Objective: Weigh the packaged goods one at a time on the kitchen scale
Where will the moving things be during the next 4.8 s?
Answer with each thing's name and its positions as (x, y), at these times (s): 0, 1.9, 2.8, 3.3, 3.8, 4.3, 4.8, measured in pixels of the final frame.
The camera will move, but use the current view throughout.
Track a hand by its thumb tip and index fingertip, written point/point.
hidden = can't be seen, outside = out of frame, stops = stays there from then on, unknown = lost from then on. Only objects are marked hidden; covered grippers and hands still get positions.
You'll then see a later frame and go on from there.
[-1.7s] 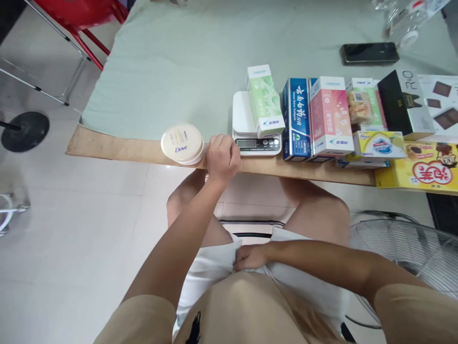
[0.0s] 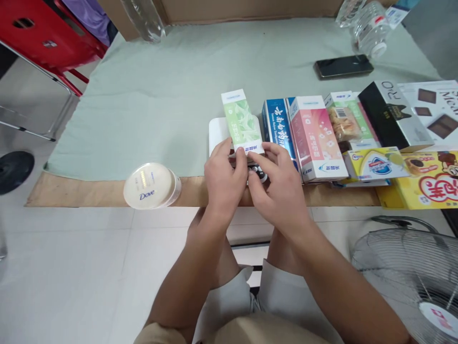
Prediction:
light green toothpaste box: (242, 122) (292, 115) stops
round cream Dove jar: (152, 186) (152, 186) (227, 131) (236, 135) (242, 129) (242, 129) (240, 121)
left hand: (241, 146)/(248, 150) (45, 212)/(60, 179) (183, 180)/(187, 138) (211, 172)/(214, 140) (199, 170)/(203, 149) (252, 159)/(230, 117) (256, 137)/(236, 93)
right hand: (253, 172)/(244, 154) (206, 209)/(189, 189) (221, 158)/(220, 116) (234, 163)/(234, 116) (246, 154)/(238, 161) (311, 116)/(280, 108) (324, 99)/(292, 94)

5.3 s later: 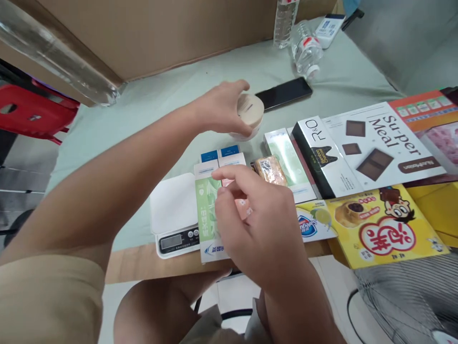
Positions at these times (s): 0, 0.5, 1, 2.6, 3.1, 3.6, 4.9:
round cream Dove jar: (248, 113) (253, 120) hidden hidden (254, 125) stops
yellow COME ON box: (437, 205) (437, 205) (437, 205) hidden hidden (113, 231) outside
left hand: (243, 108)/(237, 89) (251, 125)/(246, 112) (456, 138)/(448, 97) unknown
right hand: (225, 190)/(205, 180) (219, 193)/(201, 189) unknown

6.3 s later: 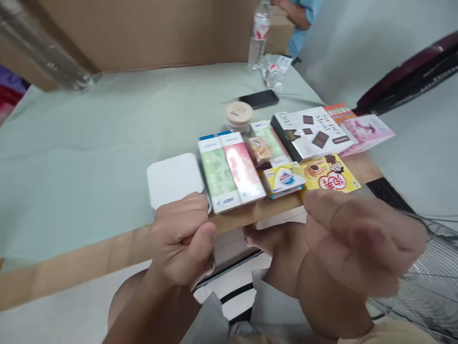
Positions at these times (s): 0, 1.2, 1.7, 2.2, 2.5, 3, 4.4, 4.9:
pink glass cup box: (365, 132) outside (324, 152) (132, 181) (149, 186) (75, 194) outside outside
left hand: (216, 216)/(183, 245) (433, 154)/(443, 132) unknown
right hand: (376, 191)/(359, 236) (424, 166)/(428, 162) unknown

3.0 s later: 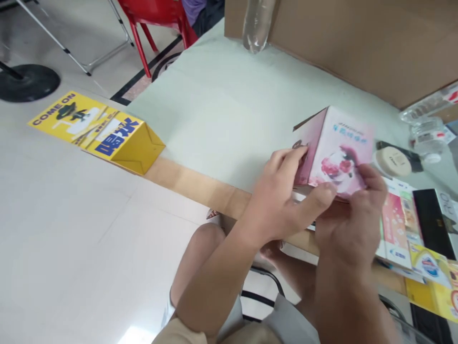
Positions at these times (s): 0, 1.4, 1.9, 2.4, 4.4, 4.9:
pink glass cup box: (336, 153) (141, 103) stops
white Super Meal box: outside outside outside outside (321, 171) (320, 168)
left hand: (334, 183)/(315, 151) (73, 165)/(34, 152) (194, 164)/(166, 195) unknown
right hand: (341, 187)/(354, 168) (166, 85)/(160, 82) unknown

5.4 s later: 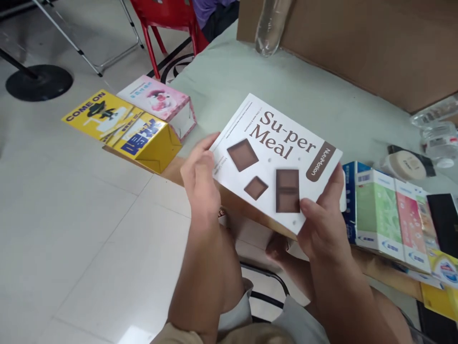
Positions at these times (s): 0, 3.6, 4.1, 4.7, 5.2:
white Super Meal box: (273, 162) (210, 156) stops
yellow cream puff box: (440, 299) hidden hidden (351, 193) (351, 193)

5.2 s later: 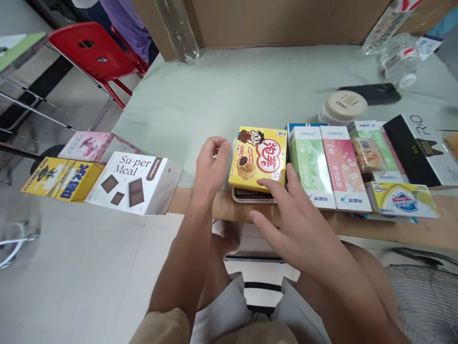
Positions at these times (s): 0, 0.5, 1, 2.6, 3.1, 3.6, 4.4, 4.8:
yellow cream puff box: (258, 159) (246, 155) (166, 110) (157, 139) stops
small orange box: (452, 143) (452, 143) (452, 143) (452, 143) (452, 143) outside (257, 139) (254, 151)
left hand: (226, 142)/(227, 144) (234, 168)/(229, 148) (87, 174)/(88, 190) (272, 178)/(225, 205) outside outside (274, 169)/(242, 134) (263, 178)/(220, 138)
right hand: (252, 210)/(259, 181) (248, 190)/(263, 147) (168, 112)/(168, 96) outside outside outside (283, 162)/(288, 120) (252, 168)/(262, 133)

